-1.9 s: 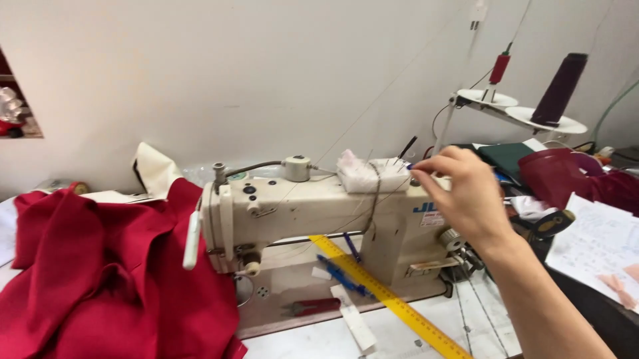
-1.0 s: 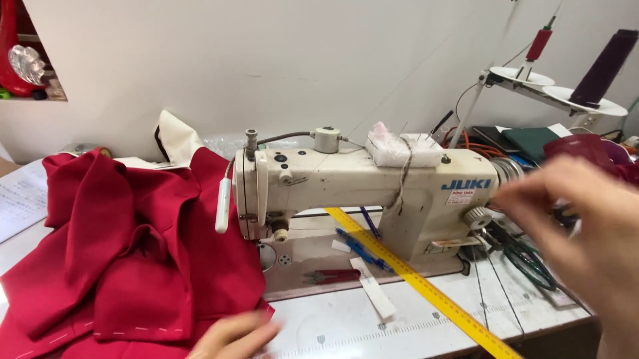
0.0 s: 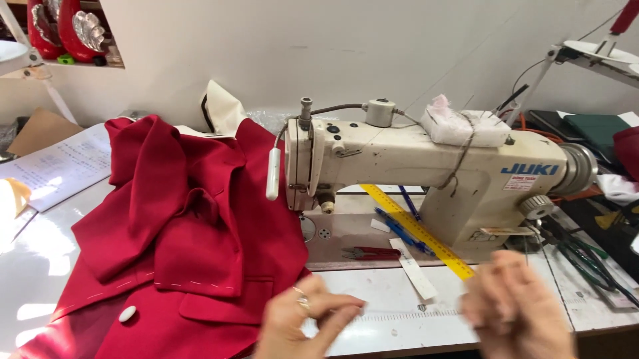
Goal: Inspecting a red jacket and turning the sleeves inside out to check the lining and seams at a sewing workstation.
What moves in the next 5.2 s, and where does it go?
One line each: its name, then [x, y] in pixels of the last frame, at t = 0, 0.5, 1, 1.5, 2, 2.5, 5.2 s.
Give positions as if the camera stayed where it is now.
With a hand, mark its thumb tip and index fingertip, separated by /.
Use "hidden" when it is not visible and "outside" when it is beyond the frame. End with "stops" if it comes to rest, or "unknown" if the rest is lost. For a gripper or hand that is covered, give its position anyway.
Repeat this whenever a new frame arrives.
needle with red thread: [414, 294] [436, 258] [432, 194] [405, 283] [352, 329] [347, 299] [348, 339]
left hand: [361, 310]/[366, 303] [367, 259]/[366, 257] [347, 148]/[343, 153] [310, 290]/[309, 294] [337, 308]/[331, 307] [277, 295]/[275, 301] [58, 358]/[71, 340]
right hand: [505, 275]/[495, 268] [530, 252]/[508, 251] [532, 253]/[528, 225] [526, 255]/[526, 209] [390, 312]/[377, 268] [417, 304]/[406, 304] [474, 236]/[481, 219]

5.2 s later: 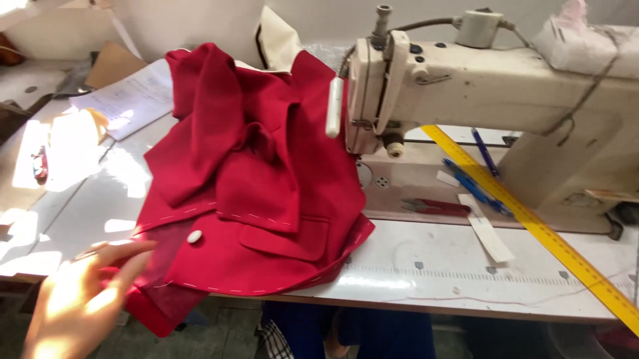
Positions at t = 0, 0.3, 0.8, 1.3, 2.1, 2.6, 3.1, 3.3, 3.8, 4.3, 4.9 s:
red jacket with white collar: [255, 175] [255, 175] [257, 174] [267, 171] [262, 177] [256, 174] [263, 169] [263, 169] [265, 171] [267, 177] [266, 186]
needle with red thread: [529, 294] [529, 294] [529, 294] [529, 294] [547, 277] [561, 263] outside outside outside stops
left hand: [143, 260]/[153, 248] [201, 237]/[186, 227] [265, 209]/[269, 199] [214, 172]/[233, 144] [121, 157]/[127, 125] [229, 230]/[241, 199] [247, 228]/[247, 205] [243, 222]/[245, 205] [248, 230]/[251, 205] [247, 236]/[254, 212] [248, 239]/[255, 215]
right hand: [604, 186]/[620, 165] [392, 237]/[371, 219] [262, 253]/[268, 237] [255, 237]/[247, 232] [428, 250]/[437, 285] outside outside outside outside [591, 250]/[595, 261] [467, 282]/[475, 295]

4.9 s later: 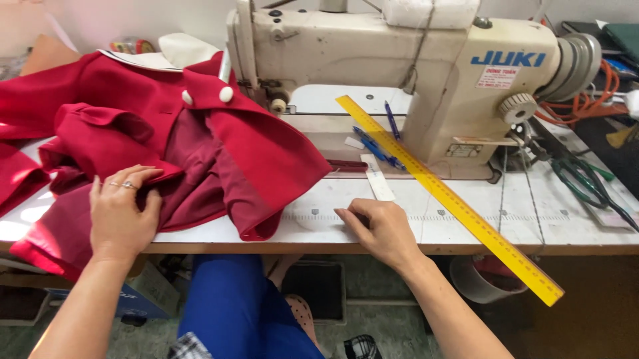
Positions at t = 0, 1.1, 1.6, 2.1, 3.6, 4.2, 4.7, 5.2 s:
red jacket with white collar: [175, 150] [166, 147] [151, 123] [122, 127] [96, 162] [105, 168] [199, 276] outside
left hand: [155, 195]/[160, 173] [158, 193]/[159, 171] [174, 153]/[172, 134] [119, 144]/[129, 138] [21, 119]/[24, 98] outside outside [145, 340]/[160, 301]
right hand: [338, 213]/[350, 227] [343, 221]/[359, 230] [306, 151]/[302, 124] [271, 160]/[271, 159] [191, 168]/[193, 132] unknown

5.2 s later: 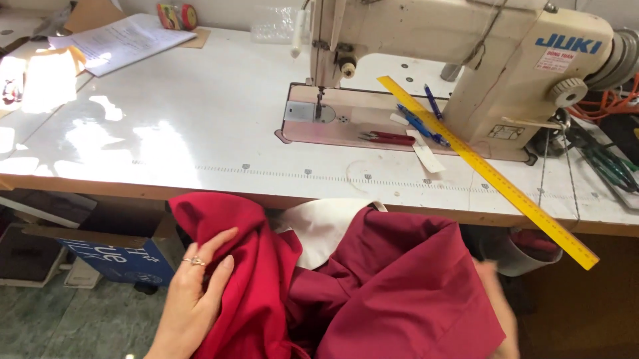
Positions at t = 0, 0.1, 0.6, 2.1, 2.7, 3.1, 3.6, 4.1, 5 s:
red jacket with white collar: [329, 284] [327, 286] [325, 277] [364, 264] [365, 263] [365, 255] [345, 240] [313, 232] [330, 252]
left hand: [228, 262]/[238, 231] [229, 263]/[234, 229] [249, 275]/[224, 220] [506, 286]/[513, 292] [489, 307]/[482, 303] [449, 252]/[443, 262] [314, 178]/[334, 144] [272, 202]/[267, 174] [237, 273]/[245, 260]
right hand: [506, 299]/[458, 276] [529, 289]/[481, 260] [463, 309]/[435, 306] [561, 281]/[539, 252] [560, 256]/[549, 238] [544, 213]/[536, 194] [487, 152]/[469, 137] [441, 250]/[427, 254] [452, 206]/[441, 203]

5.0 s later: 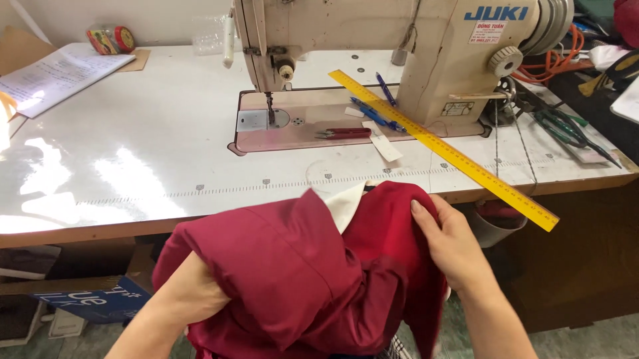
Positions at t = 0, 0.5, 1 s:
red jacket with white collar: [305, 269] [292, 270] [293, 278]
left hand: [217, 304]/[223, 290] [240, 323]/[254, 312] [261, 331]/[284, 318]
right hand: [417, 203]/[407, 201] [345, 251]/[347, 239] [341, 214]/[329, 218]

